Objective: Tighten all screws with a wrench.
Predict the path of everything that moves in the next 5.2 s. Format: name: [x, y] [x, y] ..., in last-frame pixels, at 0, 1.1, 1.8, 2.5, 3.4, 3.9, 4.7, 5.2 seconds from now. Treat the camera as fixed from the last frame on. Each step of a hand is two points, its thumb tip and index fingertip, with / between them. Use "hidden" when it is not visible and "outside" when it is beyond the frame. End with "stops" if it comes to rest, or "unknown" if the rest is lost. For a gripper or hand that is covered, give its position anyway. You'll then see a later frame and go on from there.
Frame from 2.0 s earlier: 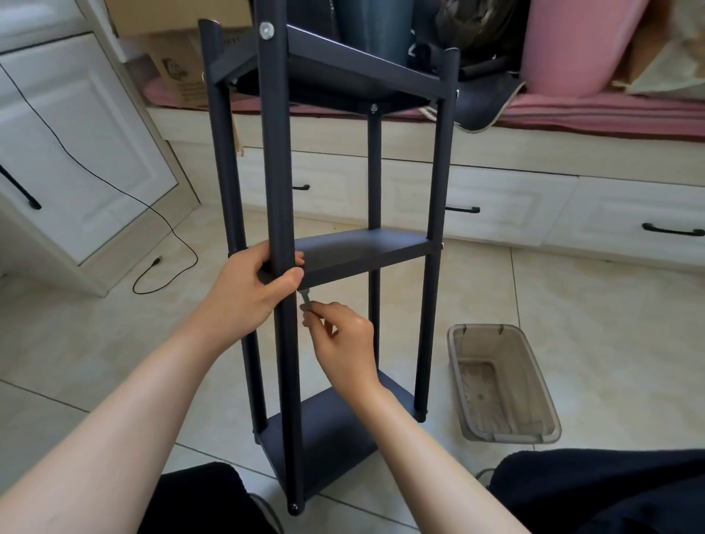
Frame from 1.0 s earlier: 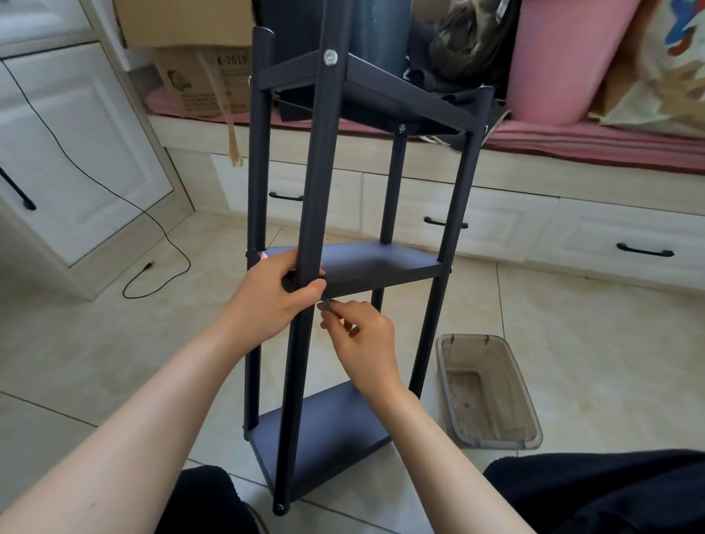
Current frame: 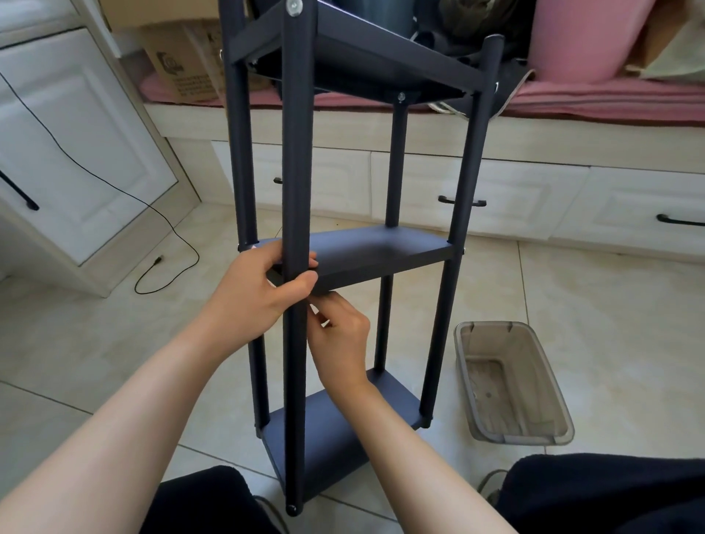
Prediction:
black three-tier metal shelf rack: [355, 255] [349, 257] [345, 257] [356, 254] [347, 262] [346, 271] [331, 277] [346, 268]
small silver open-end wrench: [313, 307] [319, 302] [313, 297] [315, 298] [445, 321] [471, 241] [448, 203] [447, 135]
left hand: [308, 270]/[314, 259] [308, 268]/[311, 262] [305, 268]/[307, 262] [310, 266]/[316, 260] [324, 287]/[320, 242] [315, 309]/[316, 261] [238, 264]/[230, 258] [231, 257]/[218, 250]
right hand: [307, 299]/[304, 296] [326, 311]/[319, 317] [318, 305]/[317, 300] [314, 297]/[308, 296] [463, 339]/[467, 342] [468, 257]/[473, 264] [437, 203]/[437, 204] [428, 167]/[427, 172]

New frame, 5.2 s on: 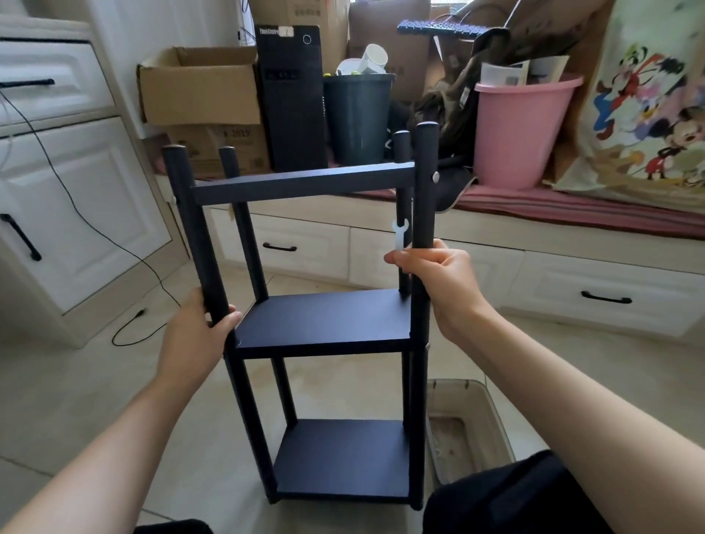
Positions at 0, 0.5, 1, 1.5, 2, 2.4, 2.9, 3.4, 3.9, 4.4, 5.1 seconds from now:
black three-tier metal shelf rack: [328, 323] [315, 329] [307, 335] [311, 328] [300, 318] [292, 319] [308, 321] [297, 323] [285, 315] [281, 313] [279, 310]
small silver open-end wrench: [400, 236] [366, 241] [359, 242] [324, 232] [287, 219] [284, 221] [328, 282] [325, 366] [276, 351] [271, 346] [271, 344]
left hand: [235, 311]/[226, 305] [218, 315]/[207, 308] [224, 312]/[212, 288] [341, 393]/[332, 316] [320, 355]/[310, 317] [293, 335]/[295, 302] [310, 326]/[310, 300] [297, 314]/[294, 294] [278, 305]/[268, 290] [275, 302]/[265, 290] [273, 300]/[263, 288]
right hand: [389, 254]/[387, 258] [359, 263]/[354, 265] [348, 262]/[342, 266] [317, 252]/[311, 253] [286, 242]/[278, 242] [279, 244]/[276, 244] [331, 300]/[324, 312] [328, 379]/[324, 393] [278, 365]/[272, 369] [274, 355]/[268, 361] [272, 352]/[268, 353]

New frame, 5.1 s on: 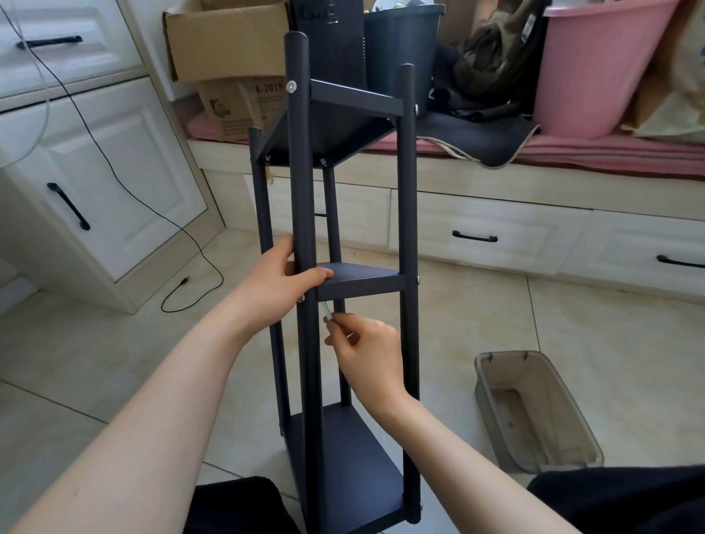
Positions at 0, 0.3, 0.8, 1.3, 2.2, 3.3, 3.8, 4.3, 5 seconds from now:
right hand: [331, 320]/[325, 321] [318, 320]/[314, 321] [312, 319]/[305, 323] [326, 322]/[332, 344] [321, 316]/[322, 327] [315, 313]/[310, 319] [333, 327]/[325, 336] [326, 314]/[321, 319] [316, 315]/[317, 318]

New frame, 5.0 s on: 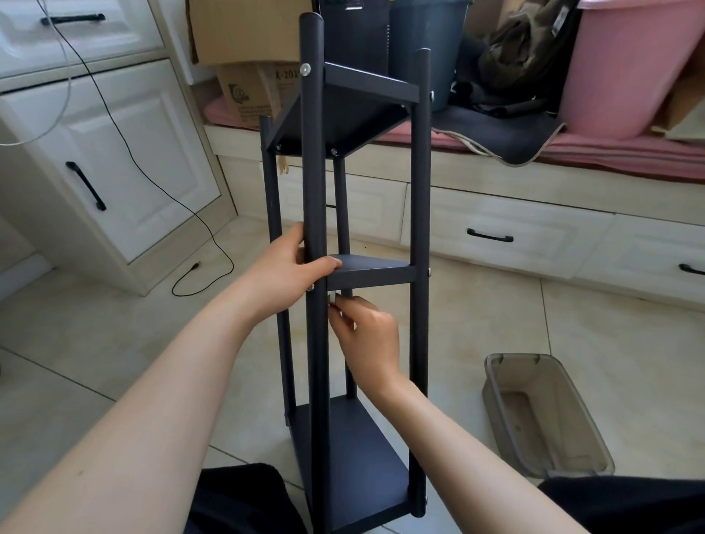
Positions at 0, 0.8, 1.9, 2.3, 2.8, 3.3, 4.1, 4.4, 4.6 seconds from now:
black three-tier metal shelf rack: [348, 268] [353, 270] [358, 272] [355, 270] [355, 271] [355, 277] [379, 278] [392, 271] [395, 280]
small silver open-end wrench: [333, 299] [337, 299] [349, 303] [337, 300] [340, 305] [409, 277] [437, 201] [440, 182] [432, 186]
left hand: [341, 253]/[330, 236] [346, 255]/[336, 238] [349, 261]/[341, 237] [346, 260]/[336, 242] [346, 259]/[338, 242] [346, 272]/[332, 258] [330, 281]/[330, 259] [336, 276]/[332, 254] [328, 277]/[325, 254]
right hand: [330, 306]/[332, 309] [336, 305]/[335, 318] [346, 308]/[344, 310] [335, 305]/[336, 311] [340, 318]/[335, 329] [424, 290]/[424, 307] [440, 223]/[427, 234] [443, 205]/[430, 214] [438, 209]/[423, 221]

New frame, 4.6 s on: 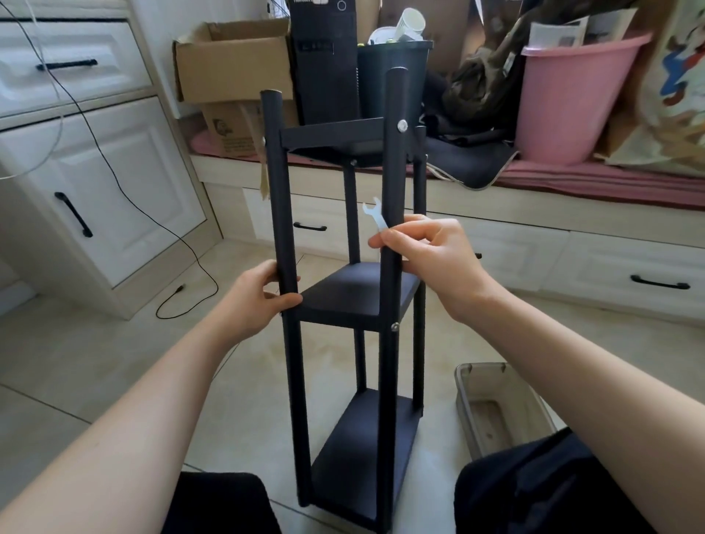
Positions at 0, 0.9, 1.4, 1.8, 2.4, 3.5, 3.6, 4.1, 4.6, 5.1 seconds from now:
black three-tier metal shelf rack: [352, 295] [353, 303] [338, 291] [332, 286] stops
small silver open-end wrench: [376, 215] [324, 225] [368, 319] [337, 335] [325, 324] [307, 320] [306, 324] [314, 322] [316, 323] [312, 316]
left hand: [296, 295]/[294, 274] [343, 316]/[348, 304] [323, 294]/[320, 266] [316, 286]/[313, 261] [314, 286]/[313, 263] [304, 285]/[307, 261] [305, 284]/[307, 262] [299, 283]/[300, 265] [314, 291]/[307, 264] [309, 290]/[303, 262]
right hand: [382, 234]/[370, 244] [337, 244]/[324, 253] [376, 334]/[377, 351] [340, 347]/[339, 353] [328, 326]/[326, 338] [303, 323]/[298, 322] [305, 333]/[299, 336] [319, 332]/[316, 332] [321, 335]/[320, 347] [317, 319]/[315, 331]

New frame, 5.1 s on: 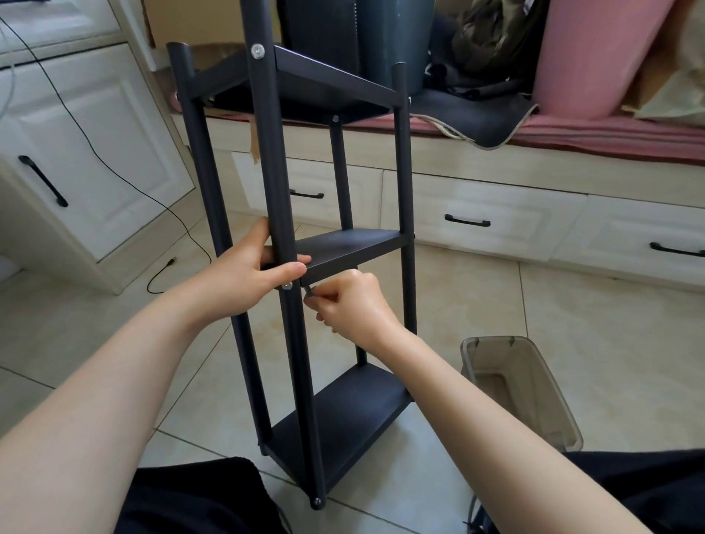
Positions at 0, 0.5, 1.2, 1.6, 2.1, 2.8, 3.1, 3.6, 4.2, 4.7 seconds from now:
black three-tier metal shelf rack: [325, 253] [326, 253] [320, 251] [326, 255] [334, 255] [330, 254] [332, 252] [339, 256] [346, 260] [353, 261]
small silver open-end wrench: [307, 291] [299, 294] [293, 296] [309, 295] [310, 292] [295, 295] [295, 292] [349, 301] [506, 379] hidden
left hand: [303, 262]/[294, 230] [298, 266]/[295, 235] [286, 273]/[283, 242] [296, 269]/[286, 235] [309, 264]/[295, 231] [303, 269]/[293, 239] [304, 265]/[293, 237] [314, 267]/[303, 235] [330, 255]/[313, 242] [327, 265]/[319, 231]
right hand: [313, 294]/[311, 308] [298, 297]/[295, 296] [296, 300]/[292, 296] [315, 301]/[309, 307] [316, 291]/[311, 301] [295, 299]/[289, 305] [289, 293]/[285, 304] [355, 320]/[350, 314] [520, 395]/[509, 406] [503, 381]/[502, 387]

